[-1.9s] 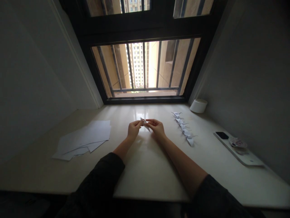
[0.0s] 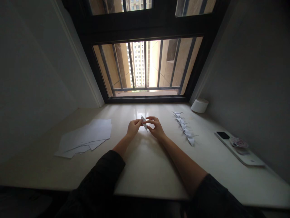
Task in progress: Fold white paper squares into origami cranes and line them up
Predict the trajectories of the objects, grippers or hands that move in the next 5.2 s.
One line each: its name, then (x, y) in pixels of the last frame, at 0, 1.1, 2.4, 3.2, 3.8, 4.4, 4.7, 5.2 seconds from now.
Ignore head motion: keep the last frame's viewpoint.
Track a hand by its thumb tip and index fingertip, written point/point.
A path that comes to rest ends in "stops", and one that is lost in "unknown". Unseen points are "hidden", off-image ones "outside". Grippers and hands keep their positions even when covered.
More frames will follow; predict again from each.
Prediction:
white origami crane: (144, 122) (145, 121) (145, 122) (145, 122) (145, 121) (148, 121) stops
left hand: (143, 120)/(145, 123) (144, 120)/(146, 123) (145, 120)/(146, 122) (144, 119)/(145, 120) (143, 119)/(144, 120) (145, 120)/(146, 120) (148, 123)/(145, 118) (146, 122)/(146, 120)
right hand: (147, 125)/(144, 122) (146, 123)/(146, 121) (147, 123)/(147, 121) (145, 125)/(145, 119) (147, 123)/(145, 120) (151, 120)/(148, 121) (152, 118)/(151, 118) (148, 122)/(147, 121)

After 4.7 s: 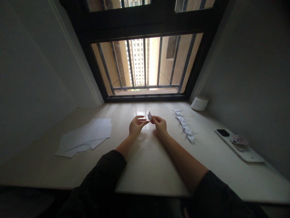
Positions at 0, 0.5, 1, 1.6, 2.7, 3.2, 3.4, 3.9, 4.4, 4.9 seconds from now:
left hand: (148, 122)/(145, 117) (146, 121)/(146, 118) (146, 121)/(146, 119) (147, 121)/(146, 119) (147, 121)/(144, 117) (148, 124)/(147, 126) (149, 124)/(148, 126) (149, 124)/(149, 126) stops
right hand: (152, 117)/(151, 117) (148, 121)/(147, 119) (148, 121)/(149, 119) (148, 121)/(150, 120) (149, 121)/(150, 118) (147, 121)/(147, 117) (148, 120)/(147, 121) (149, 119)/(148, 119) (151, 117)/(150, 118) (149, 118)/(148, 119)

